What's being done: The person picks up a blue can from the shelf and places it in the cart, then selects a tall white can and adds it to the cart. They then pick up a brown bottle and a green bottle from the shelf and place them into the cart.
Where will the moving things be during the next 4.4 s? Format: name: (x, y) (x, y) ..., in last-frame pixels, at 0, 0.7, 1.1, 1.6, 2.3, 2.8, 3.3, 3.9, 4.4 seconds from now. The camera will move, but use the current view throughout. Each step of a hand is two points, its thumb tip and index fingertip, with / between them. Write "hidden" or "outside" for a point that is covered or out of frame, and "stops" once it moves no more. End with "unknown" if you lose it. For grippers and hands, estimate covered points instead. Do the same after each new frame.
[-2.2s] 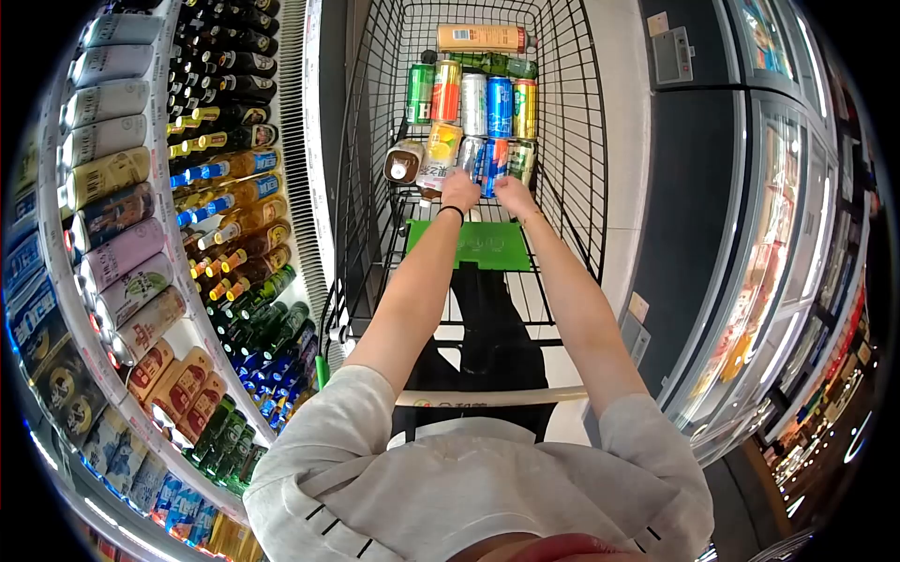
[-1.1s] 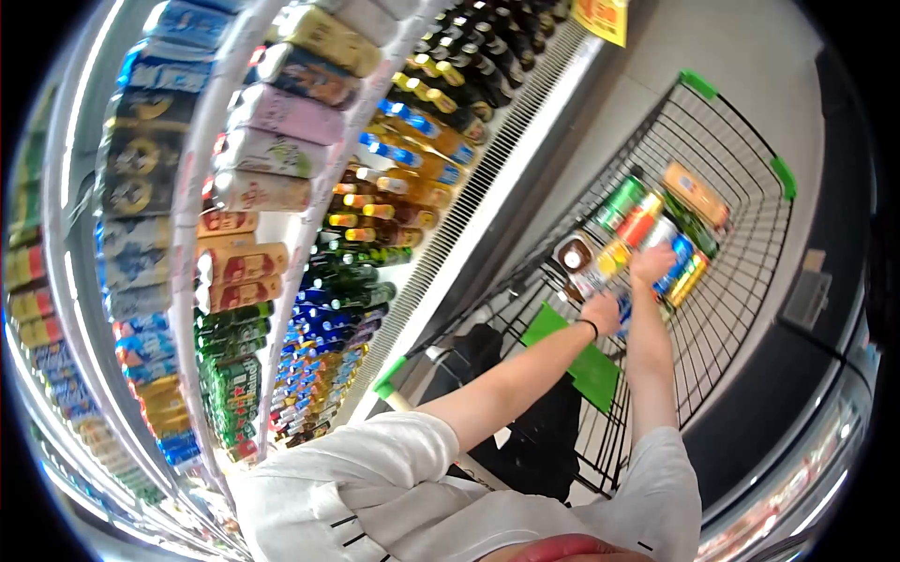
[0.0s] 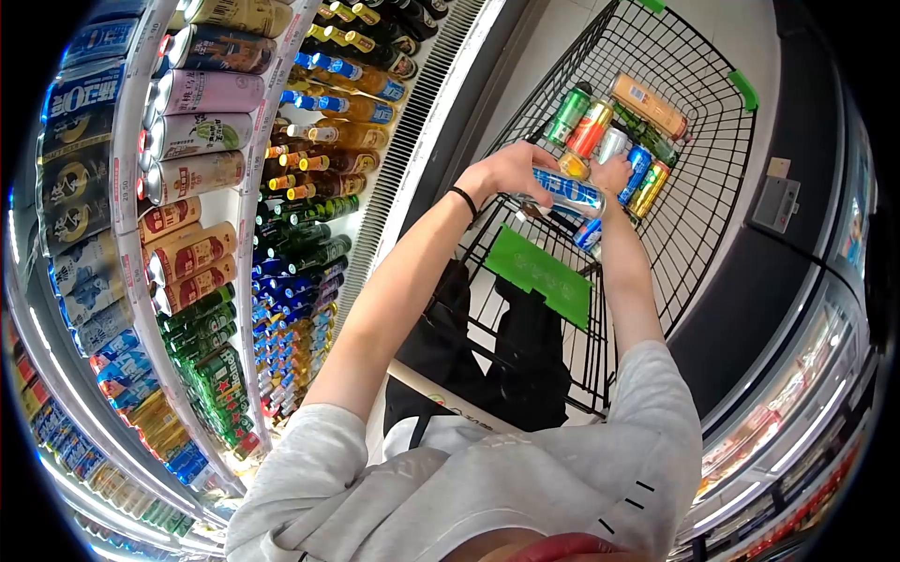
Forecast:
blue and silver beer can: (567, 190) (511, 193) (181, 160) hidden hidden hidden hidden hidden hidden
left hand: (546, 208)/(553, 176) (484, 231)/(494, 134) (182, 215)/(167, 144) unknown
right hand: (592, 161)/(619, 161) (591, 218)/(527, 161) (194, 182)/(231, 57) unknown

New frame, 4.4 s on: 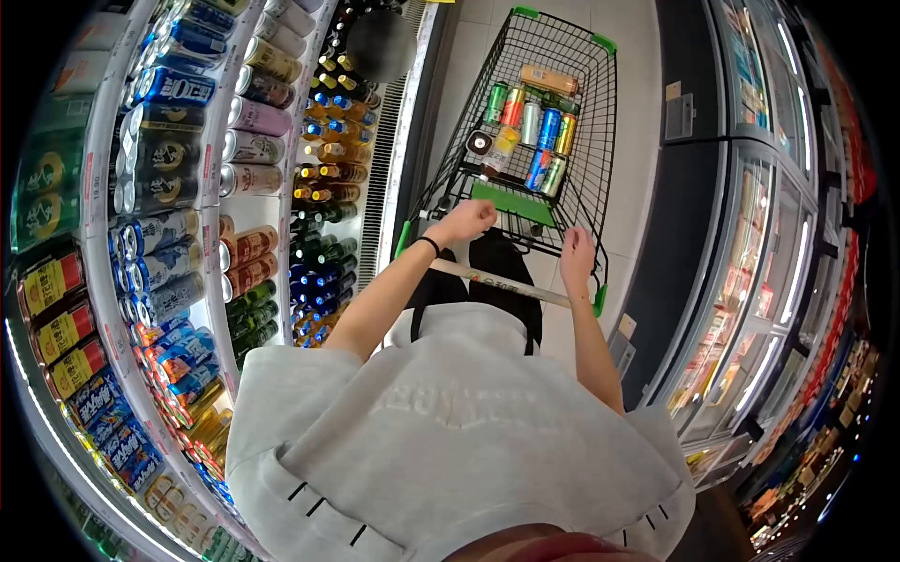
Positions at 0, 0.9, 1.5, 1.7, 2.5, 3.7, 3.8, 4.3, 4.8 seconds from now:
blue and orange beer can: (539, 169) (538, 167) (538, 163) (536, 159) (254, 242) (172, 333) (174, 331) stops
left hand: (494, 219)/(491, 219) (536, 178)/(528, 168) (540, 181)/(528, 166) (538, 177)/(526, 157) (276, 256)/(237, 257) (200, 345)/(176, 368) (200, 342)/(179, 364) (200, 340)/(179, 362) (207, 331)/(180, 358)
right hand: (571, 232)/(571, 231) (546, 169)/(544, 161) (530, 164)/(538, 163) (528, 164)/(540, 156) (256, 276)/(234, 231) (180, 360)/(157, 334) (180, 358)/(158, 332) (179, 357)/(155, 336) (180, 354)/(158, 329)

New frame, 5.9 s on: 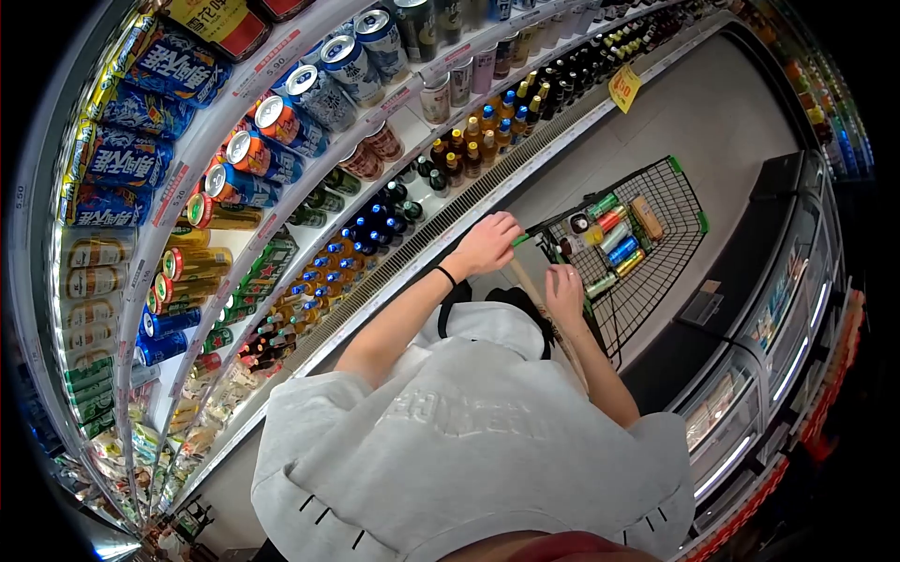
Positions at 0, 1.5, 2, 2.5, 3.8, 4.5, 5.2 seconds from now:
large tan can with red cap: (647, 218) (647, 218) (647, 218) (647, 218) (655, 202) (693, 180) (465, 136)
black wire shopping cart with green trim: (616, 256) (637, 240) (645, 228) (651, 210) stops
left hand: (510, 248)/(520, 235) (564, 267)/(560, 262) (581, 257)/(577, 253) (634, 250)/(629, 245) (664, 182)/(669, 179) (691, 171)/(688, 140) (468, 133)/(442, 120)
right hand: (550, 274)/(553, 268) (624, 330)/(617, 342) (640, 318)/(632, 331) (683, 288)/(680, 289) (684, 192)/(681, 198) (706, 143)/(721, 143) (452, 132)/(461, 94)

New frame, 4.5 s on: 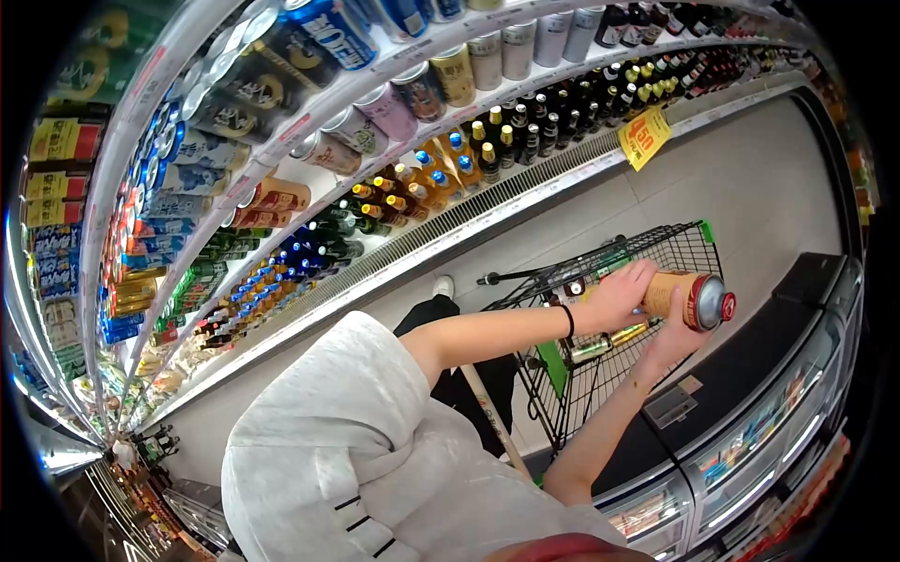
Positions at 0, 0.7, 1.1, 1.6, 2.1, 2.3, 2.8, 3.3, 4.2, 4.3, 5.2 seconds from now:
large tan can with red cap: (675, 298) (337, 203) (319, 195) (314, 185) (316, 188) (312, 183) (306, 176) stops
left hand: (644, 316)/(659, 268) (318, 220)/(292, 203) (298, 206)/(280, 195) (295, 198)/(275, 189) (299, 194)/(280, 190) (303, 190)/(280, 189) (313, 186)/(283, 183) (316, 190)/(283, 184) (311, 198)/(279, 189) (311, 198)/(294, 198) (345, 139)/(359, 126)
right hand: (682, 288)/(712, 290) (279, 232)/(290, 185) (268, 220)/(275, 180) (268, 209)/(276, 177) (272, 211)/(280, 175) (271, 205)/(278, 174) (263, 190)/(275, 168) (264, 185)/(275, 163) (311, 177)/(321, 165) (324, 156)/(335, 143) (322, 126)/(335, 115)

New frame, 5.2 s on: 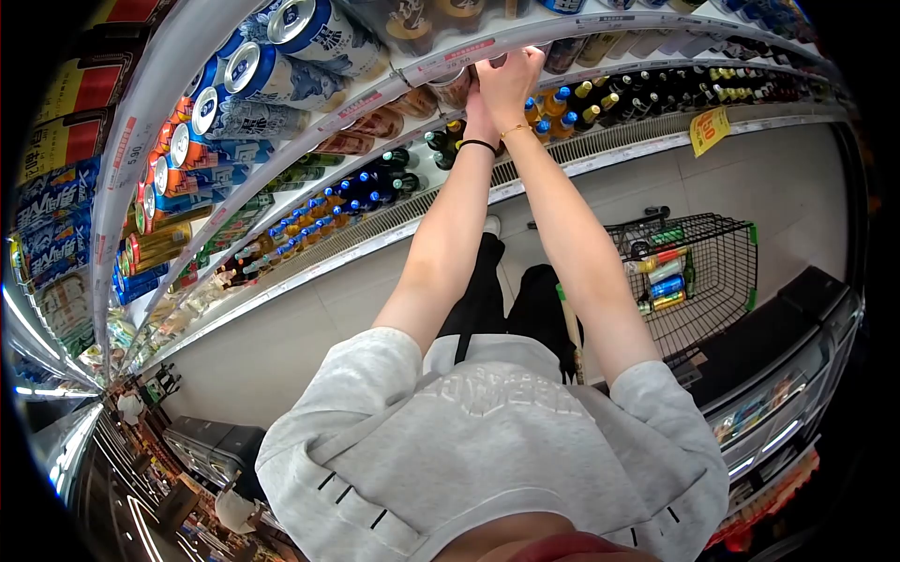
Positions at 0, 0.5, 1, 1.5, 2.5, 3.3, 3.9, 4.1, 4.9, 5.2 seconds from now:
large white can with green leaf label: (495, 73) (488, 72) (489, 76) (490, 80) (529, 117) (727, 331) (736, 383) (738, 389) (745, 414) (746, 404)
left hand: (482, 72)/(498, 62) (487, 69)/(499, 56) (464, 89)/(498, 82) (472, 78)/(502, 66) (480, 105)/(518, 98) (651, 347)/(676, 301) (671, 396)/(709, 343) (675, 401)/(710, 348) (707, 405)/(710, 389) (692, 405)/(721, 360)
right hand: (475, 53)/(495, 46) (473, 54)/(490, 42) (472, 57)/(494, 47) (490, 76)/(509, 60) (563, 115)/(584, 108) (812, 298)/(794, 271) (802, 357)/(789, 332) (804, 362)/(793, 337) (807, 393)/(801, 373) (804, 383)/(798, 361)

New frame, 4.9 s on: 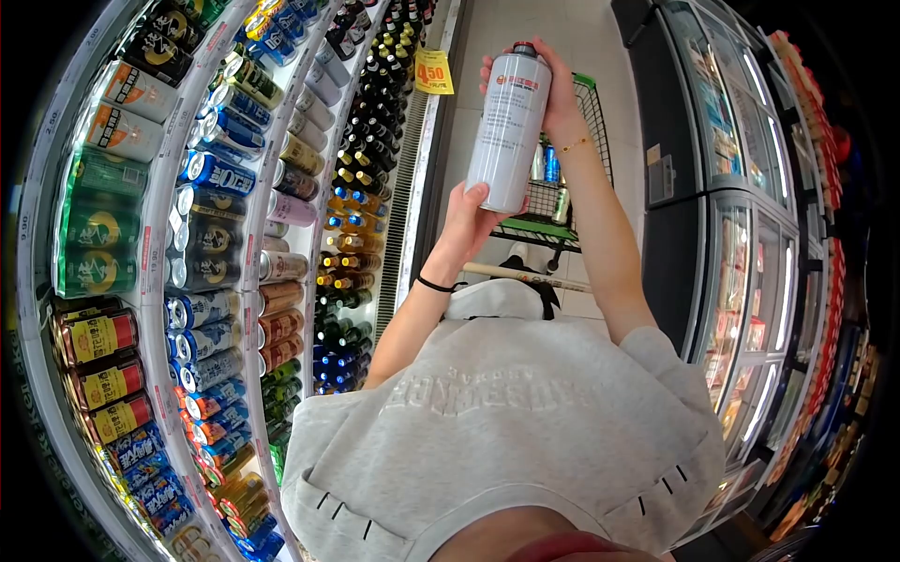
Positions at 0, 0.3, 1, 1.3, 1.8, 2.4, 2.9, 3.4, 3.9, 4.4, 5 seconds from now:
large white can with green leaf label: (509, 131) (507, 128) (515, 135) (505, 139) (514, 150) (511, 150) (532, 150) (555, 163) (557, 129) (550, 116) (549, 122)
left hand: (480, 178)/(508, 165) (510, 188)/(473, 153) (520, 210)/(500, 174) (512, 208)/(469, 164) (516, 225)/(498, 187) (522, 215)/(471, 166) (536, 219)/(491, 173) (537, 208)/(521, 166) (527, 131)/(538, 113) (531, 111)/(536, 105) (529, 114)/(537, 108)
right hand: (537, 41)/(508, 55) (527, 47)/(507, 57) (540, 53)/(513, 59) (523, 58)/(498, 67) (534, 68)/(506, 75) (542, 82)/(511, 86) (563, 74)/(535, 79) (582, 122)/(568, 123) (585, 128)/(578, 131) (574, 117)/(567, 119) (568, 128)/(564, 126)

